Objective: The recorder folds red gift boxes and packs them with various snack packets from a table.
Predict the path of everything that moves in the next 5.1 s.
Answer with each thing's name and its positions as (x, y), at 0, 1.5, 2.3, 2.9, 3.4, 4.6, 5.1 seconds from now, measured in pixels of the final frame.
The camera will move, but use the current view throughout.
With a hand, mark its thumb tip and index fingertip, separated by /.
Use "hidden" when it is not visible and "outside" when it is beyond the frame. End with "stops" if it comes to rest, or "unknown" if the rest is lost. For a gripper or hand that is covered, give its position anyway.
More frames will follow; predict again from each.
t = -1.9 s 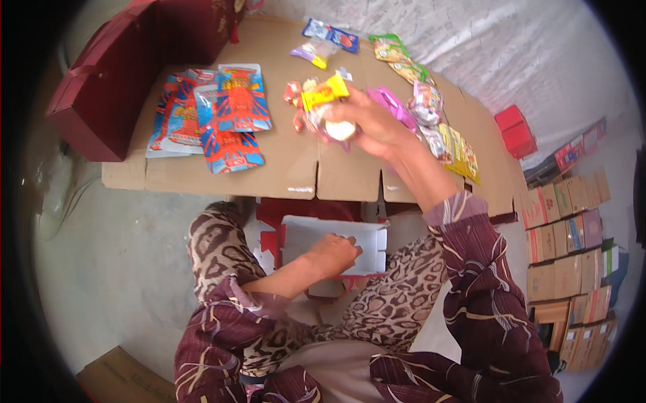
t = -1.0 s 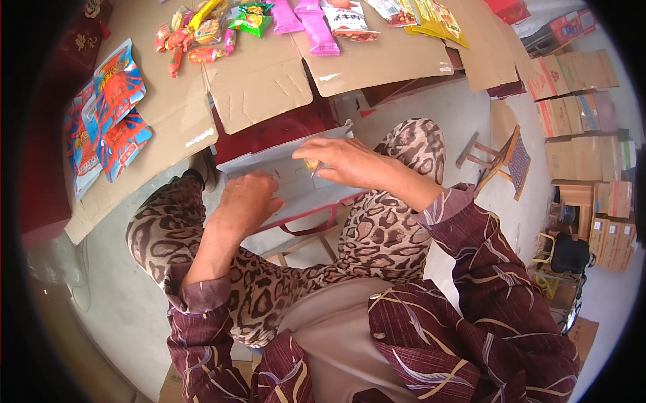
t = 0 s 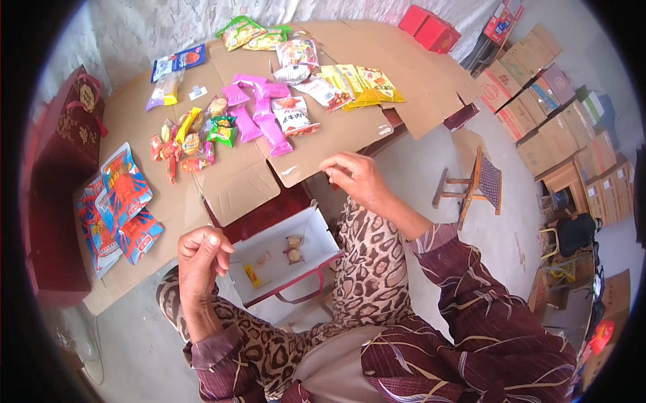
white and red snack packet: (294, 116) (284, 257) stops
pink and clear snack packet: (297, 53) (297, 53) (297, 53) (298, 52) (324, 32) (257, 268) (257, 268)
left hand: (216, 233)/(229, 251) (217, 207)/(231, 212) (225, 213)/(236, 218) (238, 221)/(246, 221) (246, 214)/(254, 216) (217, 207)/(226, 208) (221, 205)/(229, 208)
right hand: (328, 175)/(325, 169) (303, 252)/(300, 246) (322, 82)/(316, 74) (306, 69)/(305, 41) (332, 43)/(335, 36) (346, 166)/(342, 161) (335, 95)/(339, 78)

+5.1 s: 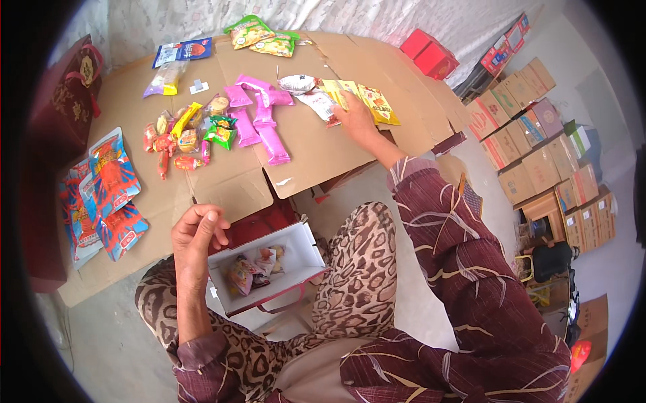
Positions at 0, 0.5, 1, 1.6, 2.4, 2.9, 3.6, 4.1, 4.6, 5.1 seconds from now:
white and red snack packet: (319, 105) (299, 111) (324, 147) (285, 262) stops
yellow snack packet: (354, 98) (354, 98) (354, 98) (354, 98) (354, 98) (354, 101) (299, 247) (250, 271) stops
left hand: (214, 211)/(220, 214) (216, 210)/(223, 215) (221, 208)/(228, 213) (229, 207)/(236, 211) (226, 211)/(233, 214) (228, 210)/(235, 213) (231, 207)/(239, 213) (230, 206)/(238, 212) (242, 217)/(248, 220) (259, 230)/(264, 230)
right hand: (334, 111)/(340, 94) (300, 116)/(312, 86) (337, 151)/(330, 133) (300, 254)/(286, 247) (356, 131)/(350, 114) (345, 108)/(352, 107) (320, 218)/(313, 214) (291, 252)/(284, 244) (304, 191)/(298, 185) (310, 62)/(305, 58)

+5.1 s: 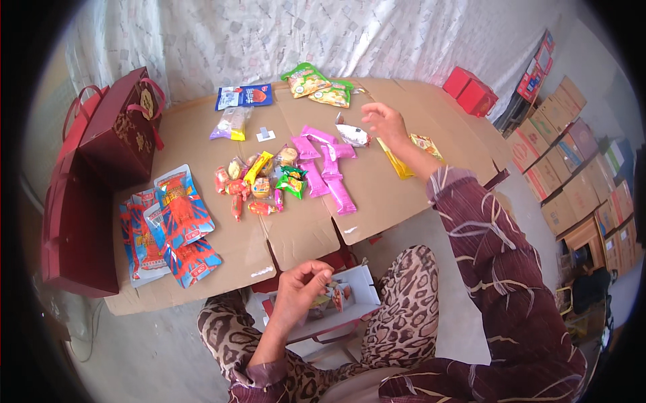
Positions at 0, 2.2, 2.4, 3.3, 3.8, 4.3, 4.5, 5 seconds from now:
green snack packet: (306, 80) (328, 301) (323, 300) (337, 299) stops
left hand: (327, 272)/(330, 272) (305, 256)/(309, 258) (306, 259)/(310, 260) (323, 277)/(321, 275) (333, 276)/(330, 278) (270, 263)/(278, 265) (226, 184)/(231, 191) (234, 132)/(217, 109)
right hand: (367, 116)/(361, 111) (357, 297)/(341, 295) (345, 296)/(333, 298) (382, 192)/(371, 186) (383, 201)/(373, 198) (381, 201)/(372, 196) (384, 205)/(377, 200) (381, 212)/(373, 207)

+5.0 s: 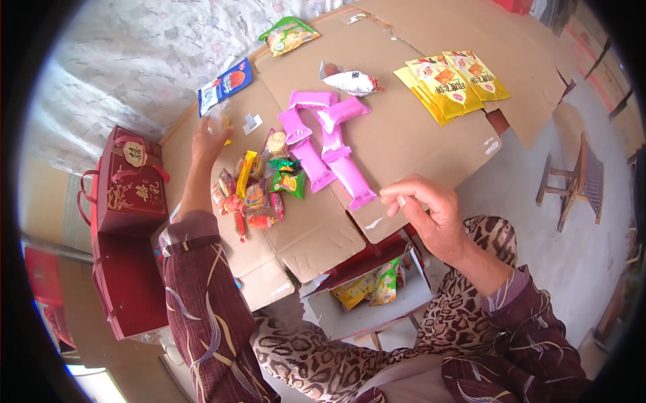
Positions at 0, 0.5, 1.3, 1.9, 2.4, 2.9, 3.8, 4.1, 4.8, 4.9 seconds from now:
clear snack packet with yellow and purple edge: (219, 122) (234, 240) (359, 285) (359, 285) (359, 285) hidden hidden hidden hidden hidden
left hand: (230, 129)/(206, 115) (255, 284)/(237, 219) (320, 302)/(311, 286) (311, 299)/(297, 282) (301, 290)/(311, 283) (325, 297)/(317, 279) (326, 297)/(314, 279) (326, 296)/(316, 287) (330, 298)/(321, 293) (329, 297)/(320, 294)
right hand: (405, 197)/(390, 193) (423, 188)/(407, 183) (422, 225)/(413, 218) (413, 244)/(411, 245) (407, 228)/(408, 240) (408, 256)/(408, 246) (412, 261)/(409, 243) (411, 262)/(409, 253) (409, 259)/(410, 256) (412, 259)/(414, 255)

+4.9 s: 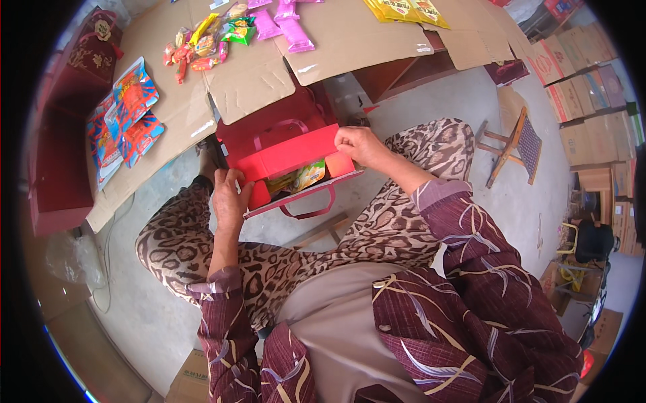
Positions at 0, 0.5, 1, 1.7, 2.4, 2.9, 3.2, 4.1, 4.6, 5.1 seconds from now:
left hand: (248, 187)/(239, 181) (238, 186)/(237, 185) (252, 188)/(247, 184) (259, 189)/(253, 186) (277, 195)/(271, 178) (277, 187)/(271, 178) (276, 186)/(271, 178) stops
right hand: (339, 149)/(342, 144) (348, 167)/(349, 165) (338, 155)/(341, 153) (336, 162)/(337, 155) (337, 162)/(337, 155) (336, 161)/(337, 155) (336, 164)/(334, 157) (326, 164)/(328, 160) (340, 158)/(345, 152) (340, 159)/(343, 154)

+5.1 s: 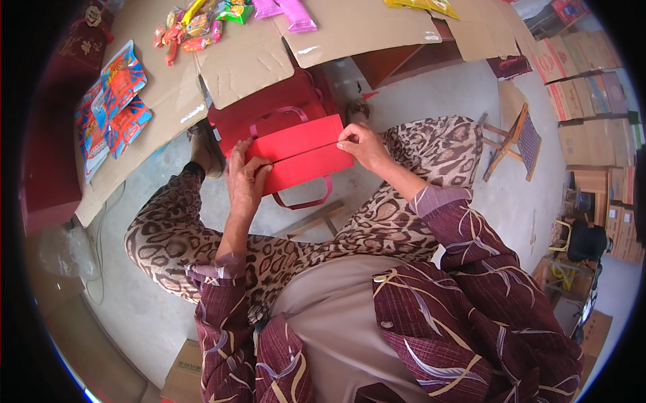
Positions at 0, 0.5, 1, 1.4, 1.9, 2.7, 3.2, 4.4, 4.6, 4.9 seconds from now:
red gift box with ribbon handles: (296, 154) (297, 155) (290, 158) (289, 157) (291, 157) (291, 157) (289, 159) (291, 164) (286, 157) (281, 162)
left hand: (269, 169)/(267, 162) (269, 168)/(259, 151) (254, 170)/(227, 153) (255, 169)/(233, 153) (215, 164)/(223, 155) (252, 200)/(259, 198) (243, 185)/(224, 181) (265, 203)/(265, 197) (295, 197)/(295, 192) (293, 172)/(302, 163)
right hand: (340, 146)/(343, 141) (338, 146)/(347, 138) (338, 144)/(342, 136) (338, 143)/(341, 135) (352, 121)/(352, 118) (323, 110)/(330, 91) (310, 123)/(308, 102) (301, 122)/(298, 120) (299, 136)/(298, 132) (308, 170)/(306, 165)

